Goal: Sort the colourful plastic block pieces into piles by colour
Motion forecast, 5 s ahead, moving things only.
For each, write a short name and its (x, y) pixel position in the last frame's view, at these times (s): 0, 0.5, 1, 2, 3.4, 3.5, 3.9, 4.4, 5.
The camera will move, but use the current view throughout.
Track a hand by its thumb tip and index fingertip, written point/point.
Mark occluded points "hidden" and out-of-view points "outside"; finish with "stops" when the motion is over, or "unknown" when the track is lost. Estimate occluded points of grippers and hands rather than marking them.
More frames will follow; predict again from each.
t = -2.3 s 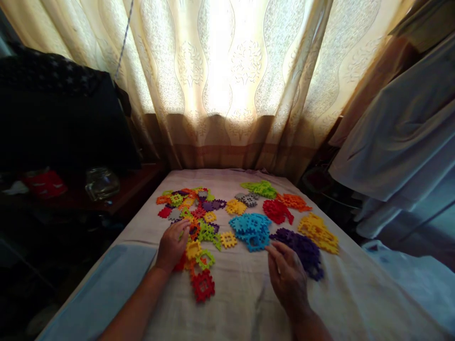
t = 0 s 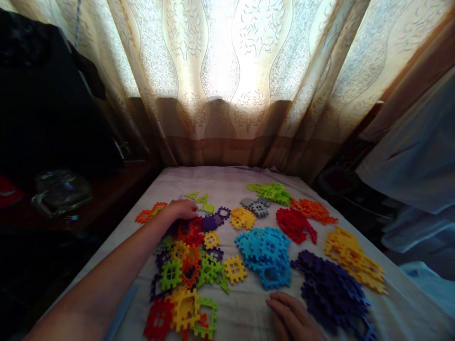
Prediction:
yellow square block piece: (235, 269) (235, 269) (235, 269) (235, 269) (235, 269) (235, 269) (233, 267) (228, 284) (233, 222)
red square block piece: outside outside outside (199, 311) (195, 287) (194, 285) (193, 284) (192, 283) (191, 282)
light blue cloth: (122, 311) (122, 311) (122, 311) outside outside stops
left hand: (201, 215)/(200, 207) (228, 219)/(229, 214) (239, 333)/(241, 290) (128, 279)/(124, 284) (203, 289)/(207, 268) (200, 282)/(205, 264) (201, 290)/(207, 269) (197, 287)/(203, 269) (195, 285)/(200, 267)

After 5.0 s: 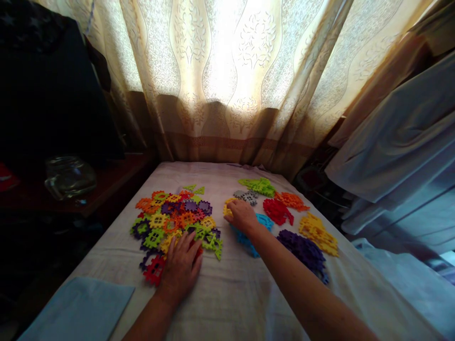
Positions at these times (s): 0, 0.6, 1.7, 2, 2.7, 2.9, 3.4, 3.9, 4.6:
green triangular block piece: (218, 249) (218, 249) (218, 249) (218, 249) (218, 249) (218, 249) (221, 248) (237, 203) hidden
right hand: (228, 215)/(229, 208) (225, 227)/(221, 226) (232, 252)/(224, 245) (231, 252)/(224, 244) (233, 251)/(226, 243) (229, 252)/(226, 243) (223, 255)/(223, 241) (239, 209)/(238, 199) (250, 181)/(252, 175)

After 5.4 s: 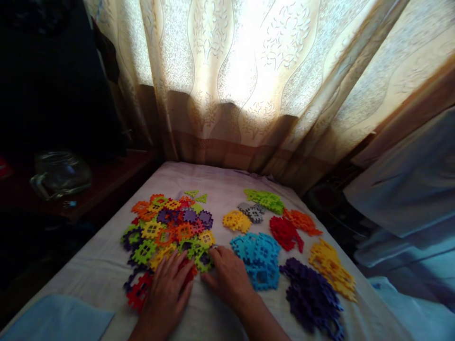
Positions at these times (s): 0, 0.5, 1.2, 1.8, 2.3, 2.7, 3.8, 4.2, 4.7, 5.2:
green square frame block piece: (205, 260) (225, 239) hidden hidden hidden hidden hidden hidden hidden hidden
small bunch of yellow block pieces: (236, 222) (236, 222) (236, 222) (236, 222) (236, 222) (236, 222) (236, 222) (234, 220) (228, 218) (227, 219)
right hand: (207, 272)/(208, 257) (231, 246)/(230, 235) (263, 205)/(258, 205) (263, 213)/(257, 211) (267, 213)/(263, 210) (266, 212)/(266, 213) (250, 224)/(246, 221) (245, 226)/(245, 220) (243, 222)/(239, 211) (255, 226)/(253, 208)

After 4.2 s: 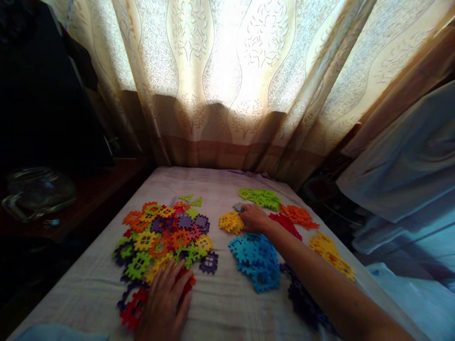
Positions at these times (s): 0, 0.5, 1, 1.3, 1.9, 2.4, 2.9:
small bunch of yellow block pieces: (231, 223) (225, 221) (224, 222) (224, 222) (219, 220) (223, 221) (223, 221)
right hand: (242, 228)/(242, 222) (239, 224)/(235, 213) (252, 227)/(249, 208) (239, 220)/(235, 208) (218, 208)/(217, 205) (233, 207)/(232, 206) (246, 209)/(249, 209)

